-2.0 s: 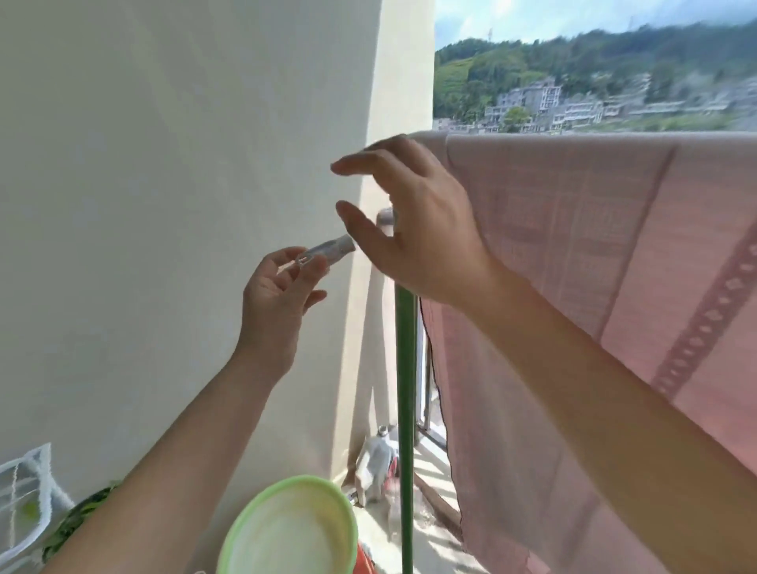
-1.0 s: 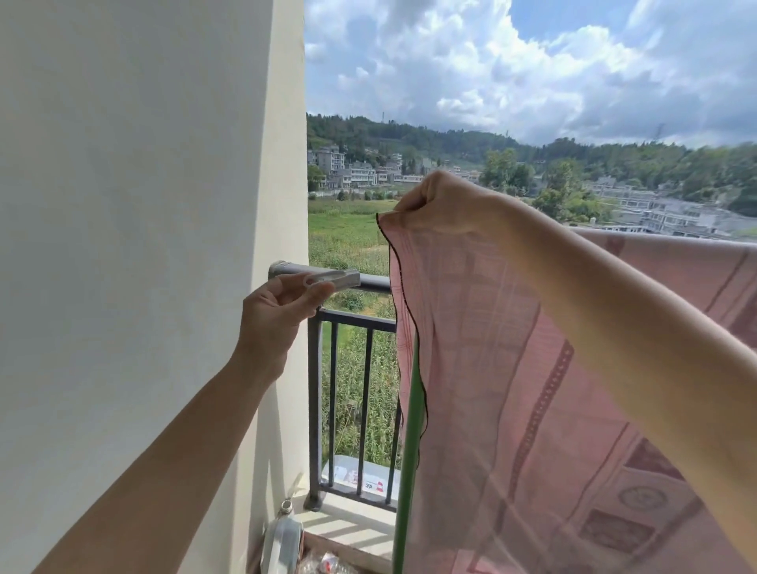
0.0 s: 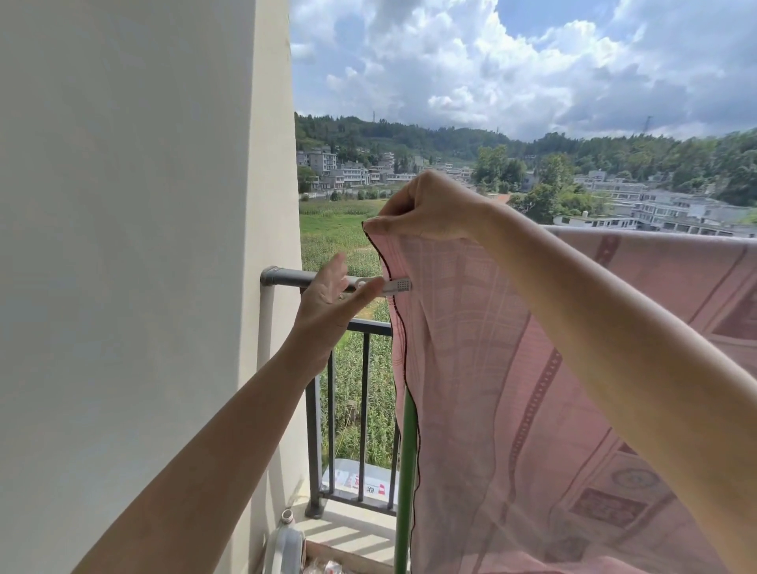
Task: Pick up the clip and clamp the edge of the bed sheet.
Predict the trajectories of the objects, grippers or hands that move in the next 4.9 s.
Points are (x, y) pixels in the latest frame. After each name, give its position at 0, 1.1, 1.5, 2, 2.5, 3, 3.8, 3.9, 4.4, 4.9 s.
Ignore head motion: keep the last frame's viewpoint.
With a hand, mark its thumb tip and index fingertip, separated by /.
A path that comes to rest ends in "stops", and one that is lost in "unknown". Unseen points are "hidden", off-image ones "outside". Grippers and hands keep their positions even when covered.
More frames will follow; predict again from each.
pink floral bed sheet: (562, 408) (466, 348) stops
left hand: (383, 283)/(354, 257) (734, 550)/(678, 465) outside outside unknown
right hand: (364, 222)/(381, 232) outside unknown

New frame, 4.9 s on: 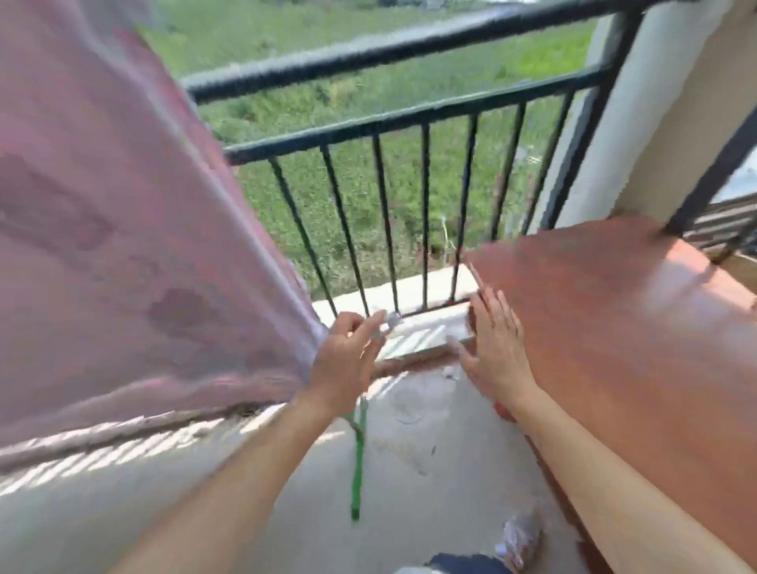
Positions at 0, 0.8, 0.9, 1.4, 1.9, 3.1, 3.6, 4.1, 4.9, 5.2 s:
gray plastic clip: (387, 323) outside outside hidden hidden outside outside outside outside outside
pink floral bed sheet: (124, 237) (124, 237) (124, 237) (124, 237) (124, 237) (124, 237) (124, 237) (124, 237) (124, 237) outside
left hand: (379, 338)/(382, 313) outside outside unknown
right hand: (451, 335)/(474, 298) outside outside outside outside outside outside outside outside outside

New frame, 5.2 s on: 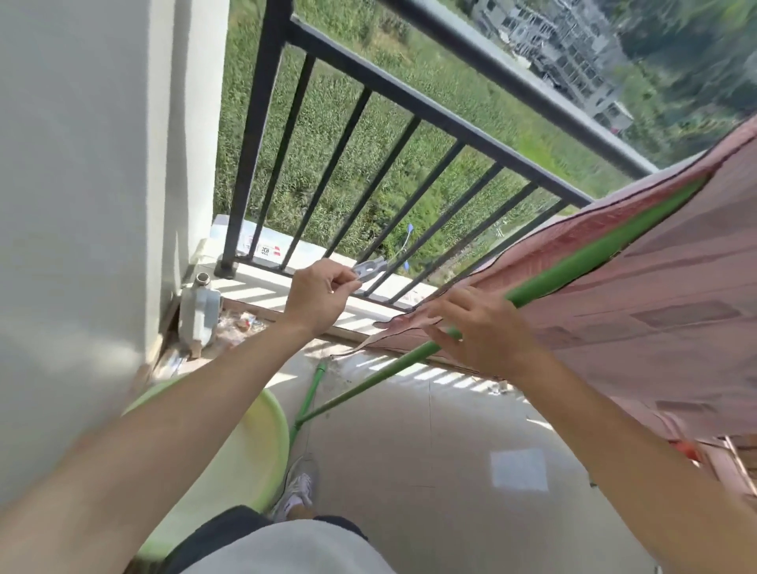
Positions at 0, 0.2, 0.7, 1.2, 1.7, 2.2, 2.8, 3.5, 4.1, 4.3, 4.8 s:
gray plastic clip: (368, 271) (386, 272) (426, 265) (436, 264) (451, 256) (462, 289) (398, 235) (410, 305) (380, 313) (379, 317) (400, 315)
pink floral bed sheet: (656, 302) (678, 297) (714, 285) (712, 283) (749, 302) outside (701, 326) (732, 326) (708, 317) (707, 316) (727, 323)
left hand: (356, 284)/(353, 281) (375, 285)/(372, 282) (407, 278)/(421, 281) (416, 275)/(431, 279) (440, 273)/(451, 269) (474, 302)/(467, 294) (397, 260)/(393, 251) (421, 319)/(415, 314) (373, 324)/(377, 318) (372, 331)/(366, 321) (396, 330)/(391, 313)
right hand: (427, 324)/(434, 317) (477, 330)/(483, 344) (481, 319)/(480, 311) (474, 318)/(472, 307) (548, 295)/(542, 292) (574, 346)/(567, 351) (407, 345)/(409, 349) (467, 347)/(473, 340) (468, 288)/(480, 289) (461, 288)/(480, 288) (464, 295)/(485, 296)

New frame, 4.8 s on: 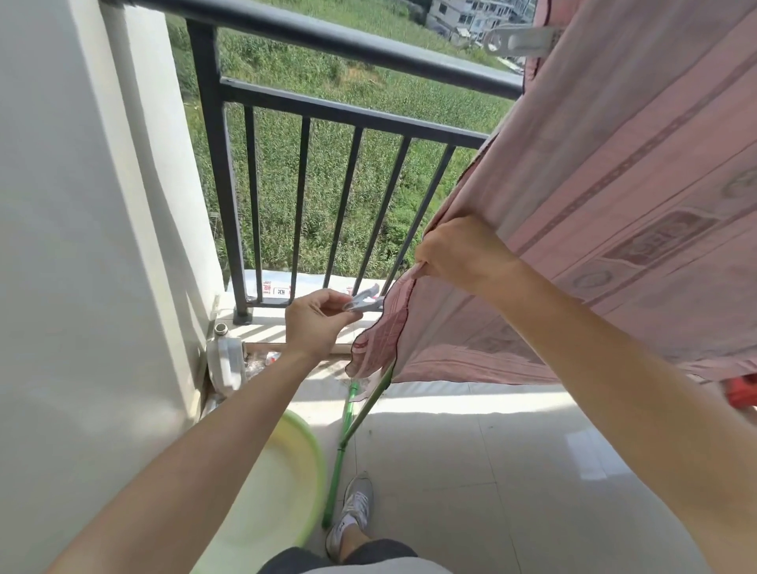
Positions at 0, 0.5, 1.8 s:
gray plastic clip: (363, 302) (384, 308) (404, 306)
pink floral bed sheet: (627, 213) (633, 214) (652, 208)
left hand: (362, 317)/(353, 303) (387, 323)/(379, 308) (405, 319)/(371, 259)
right hand: (410, 267)/(432, 263) (404, 269)/(427, 268) (419, 271)/(391, 237)

